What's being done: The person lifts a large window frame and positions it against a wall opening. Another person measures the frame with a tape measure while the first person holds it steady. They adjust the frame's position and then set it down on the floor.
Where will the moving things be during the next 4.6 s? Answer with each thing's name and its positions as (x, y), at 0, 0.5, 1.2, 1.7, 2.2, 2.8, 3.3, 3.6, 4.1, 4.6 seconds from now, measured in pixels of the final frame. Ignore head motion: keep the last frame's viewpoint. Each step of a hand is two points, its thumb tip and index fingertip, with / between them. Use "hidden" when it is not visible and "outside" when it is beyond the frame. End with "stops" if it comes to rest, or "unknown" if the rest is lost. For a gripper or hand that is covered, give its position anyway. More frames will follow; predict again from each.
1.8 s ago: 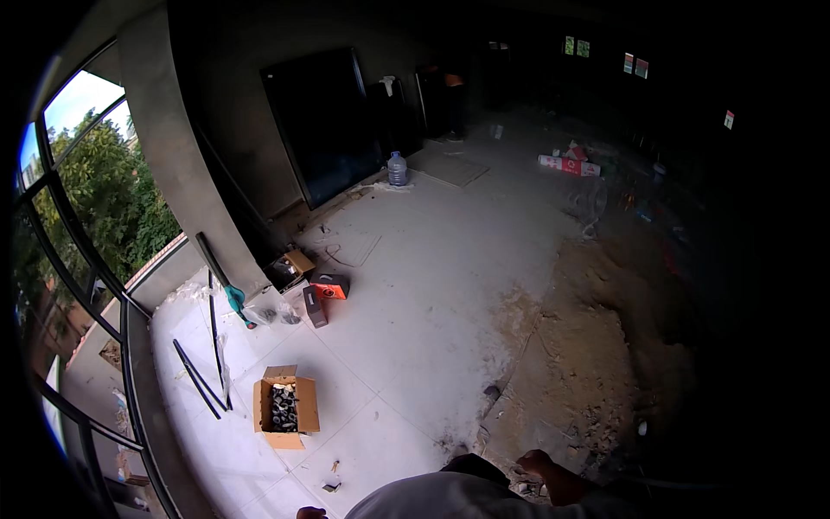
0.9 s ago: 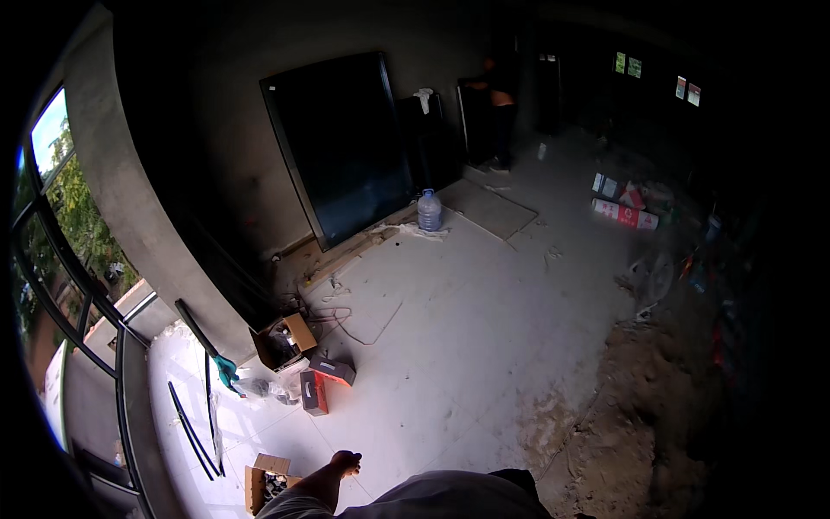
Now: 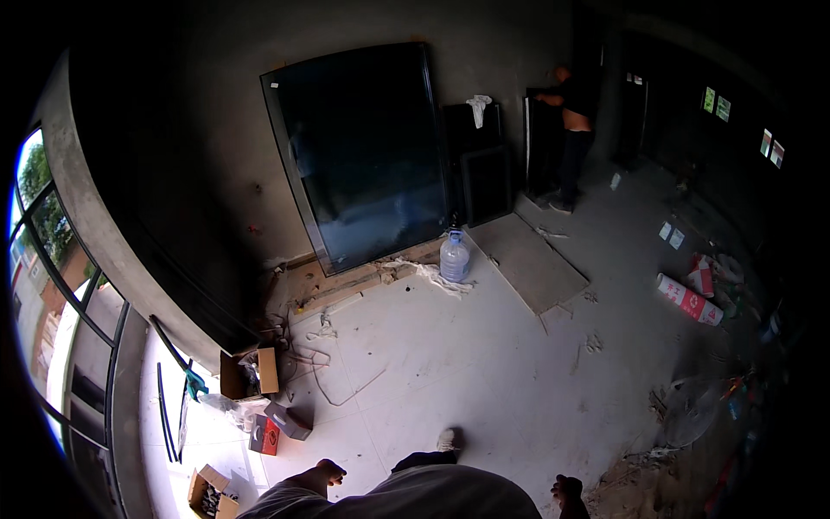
bundle of black frame strips: (528, 143) (528, 143) (528, 143) (528, 143) (528, 143) (528, 143) (528, 143) (519, 124) (522, 123) (509, 116)
left hand: (347, 471)/(344, 479) (466, 316)/(459, 320) (465, 312)/(463, 316) (511, 205)/(509, 210) (509, 221)/(508, 226) (516, 172)/(513, 175) (520, 131)/(514, 134) (517, 120)/(511, 122) (523, 119)/(521, 119) (507, 113)/(504, 112)
right hand: (556, 480)/(563, 484) (573, 442)/(579, 445) (608, 301)/(610, 304) (601, 297)/(599, 301) (609, 222)/(611, 224) (594, 207)/(594, 208) (593, 181)/(595, 181) (598, 185)/(599, 187) (588, 173)/(588, 179) (588, 169)/(589, 171)

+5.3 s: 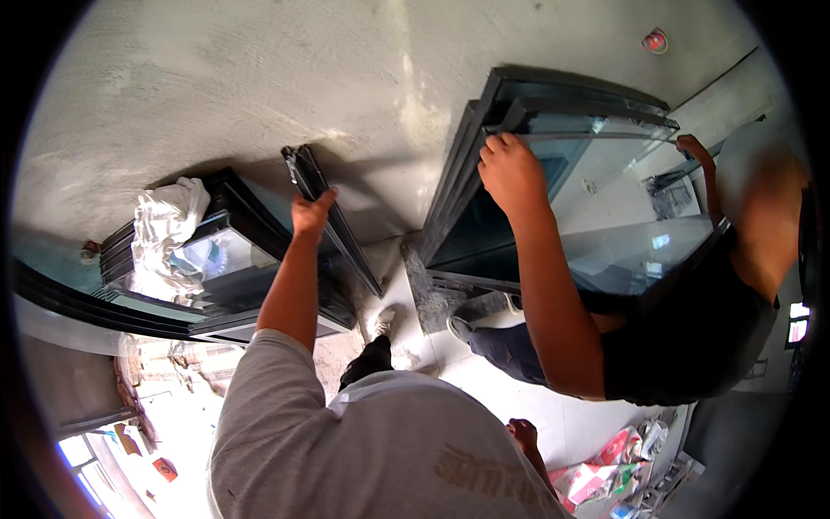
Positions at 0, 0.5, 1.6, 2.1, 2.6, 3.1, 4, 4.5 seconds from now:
bundle of black frame strips: (333, 223) (351, 219) (343, 216) stops
left hand: (333, 191)/(324, 192) (358, 191)/(343, 188) (331, 240)/(315, 217) (341, 281)/(334, 281) (364, 309)/(351, 315) (381, 308)/(367, 305) (476, 284)/(471, 243) (409, 286)/(406, 283)
right hand: (510, 420)/(508, 424) (506, 418)/(509, 422) (483, 413)/(480, 418) (465, 416)/(463, 420) (476, 419)/(472, 423) (488, 420)/(487, 423) (501, 405)/(501, 406) (498, 369)/(500, 366)

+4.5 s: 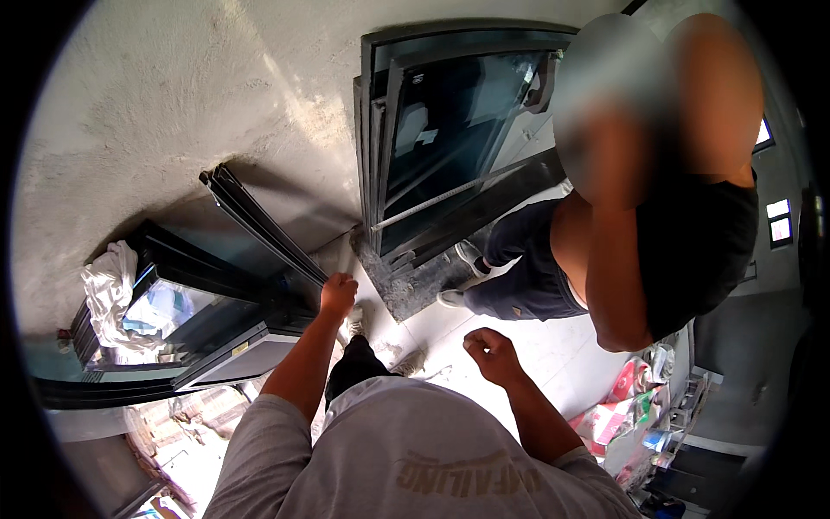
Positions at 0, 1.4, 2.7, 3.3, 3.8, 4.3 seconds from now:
black-edged glass pane with dark sticker: (486, 210) (531, 213) (569, 222) (570, 210) (594, 223) (603, 236)
left hand: (356, 283)/(353, 280) (462, 262)/(459, 238) (402, 285)/(410, 276) (356, 264)/(359, 260) (339, 233)/(343, 231) (392, 68)/(389, 41)
right hand: (466, 344)/(467, 339) (584, 255)/(582, 181) (613, 322)/(593, 276) (614, 318)/(590, 288) (614, 333)/(591, 298) (610, 343)/(587, 311)

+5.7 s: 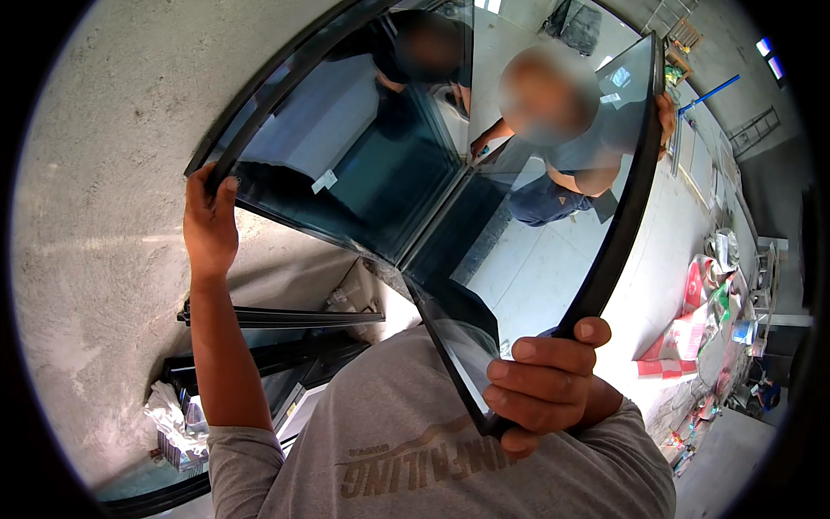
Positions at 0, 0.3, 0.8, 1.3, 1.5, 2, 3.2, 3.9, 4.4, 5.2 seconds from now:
black-edged glass pane with dark sticker: (534, 244) (539, 246) (541, 247) (541, 249) (542, 250) (540, 251) (522, 228) (506, 243) (525, 236) (518, 233)
black-edged glass pane with white label: (363, 149) (366, 148) (366, 146) (367, 146) (368, 147) (368, 148) (394, 163) (480, 202) (488, 214) (503, 222)
black-edged glass pane with white label: hidden hidden hidden hidden hidden hidden (277, 163) (277, 163) (277, 163) (395, 206)
left hand: (229, 178)/(222, 169) (230, 179)/(220, 170) (229, 179)/(221, 169) (229, 179)/(221, 170) (230, 178)/(220, 169) (229, 179)/(219, 169) (286, 233)/(269, 216) (406, 341)/(379, 282) (435, 371)/(416, 308) (403, 319)/(393, 281)
right hand: (510, 441)/(489, 395) (514, 441)/(490, 397) (512, 439)/(488, 395) (511, 437)/(487, 393) (511, 436)/(487, 395) (506, 437)/(483, 391) (475, 419)/(458, 363) (483, 411)/(463, 360) (479, 413)/(461, 357) (492, 413)/(471, 361)

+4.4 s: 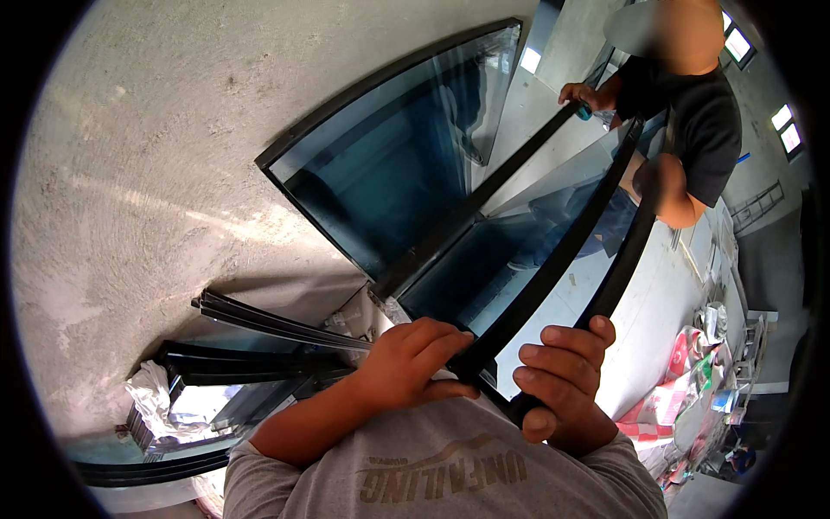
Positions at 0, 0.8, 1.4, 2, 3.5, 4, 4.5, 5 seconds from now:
black-edged glass pane with dark sticker: (584, 283) (576, 281) (579, 295) (580, 288) (619, 261) (615, 261) (613, 261) (606, 283)
black-edged glass pane with white label: (519, 266) (521, 265) (527, 286) (520, 276) (607, 245) (604, 245) (601, 244) (568, 255)
black-edged glass pane with white label: (454, 247) (481, 250) (484, 264) (456, 248) (620, 222) (624, 225) (622, 224) (552, 223)
left hand: (470, 393)/(470, 334) (436, 347)/(431, 312) (435, 355)/(435, 319) (360, 283)/(355, 283) (253, 182)/(256, 194) (250, 183)/(253, 194) (249, 184)/(250, 194) (344, 295)/(338, 298)
right hand: (538, 415)/(519, 374) (545, 417)/(525, 378) (557, 425)/(538, 394) (558, 430)/(548, 400) (546, 423)/(527, 400) (547, 421)/(530, 403) (546, 425)/(528, 402) (535, 445)/(517, 407)

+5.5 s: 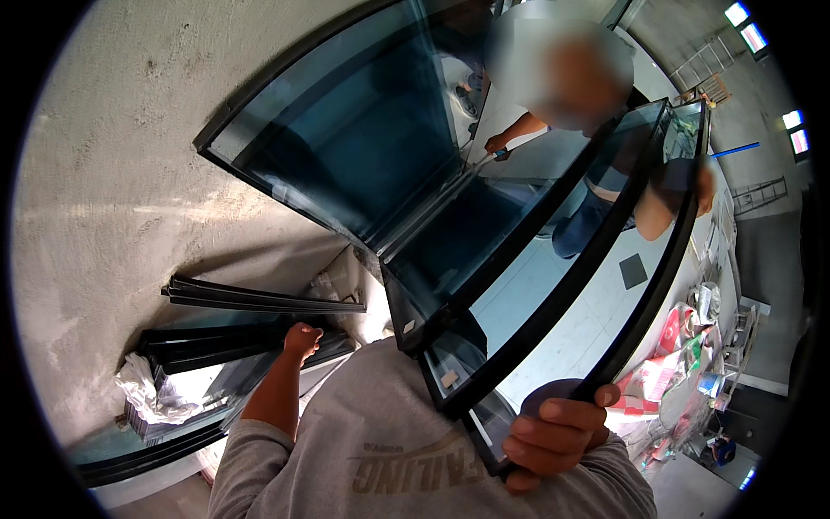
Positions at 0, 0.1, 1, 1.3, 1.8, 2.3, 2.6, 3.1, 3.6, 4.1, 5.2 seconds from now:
black-edged glass pane with dark sticker: (590, 311) (590, 313) (594, 311) (593, 313) (594, 314) (590, 315) (590, 314) (590, 313) (593, 310) (596, 299) (622, 269)
black-edged glass pane with white label: (525, 283) (526, 285) (541, 283) (540, 285) (544, 285) (539, 285) (539, 283) (540, 282) (543, 278) (544, 265) (591, 234)
black-edged glass pane with white label: (467, 240) (467, 243) (494, 248) (492, 250) (500, 250) (497, 249) (498, 247) (498, 245) (491, 242) (481, 228) (501, 210)
left hand: (322, 332)/(315, 336) (325, 330)/(318, 335) (328, 325)/(322, 328) (330, 325)/(323, 327) (329, 325)/(324, 327) (332, 324)/(324, 327) (330, 324)/(322, 327) (329, 323)/(322, 327) (357, 303)/(352, 304) (425, 352)/(423, 307) (409, 323)/(403, 292)
right hand: (517, 476)/(511, 445) (520, 478)/(511, 445) (511, 477)/(497, 445) (510, 479)/(497, 448) (512, 482)/(497, 444) (511, 484)/(497, 440) (509, 483)/(496, 439) (510, 484)/(495, 441) (509, 479)/(495, 446) (516, 474)/(500, 442) (516, 467)/(485, 416)

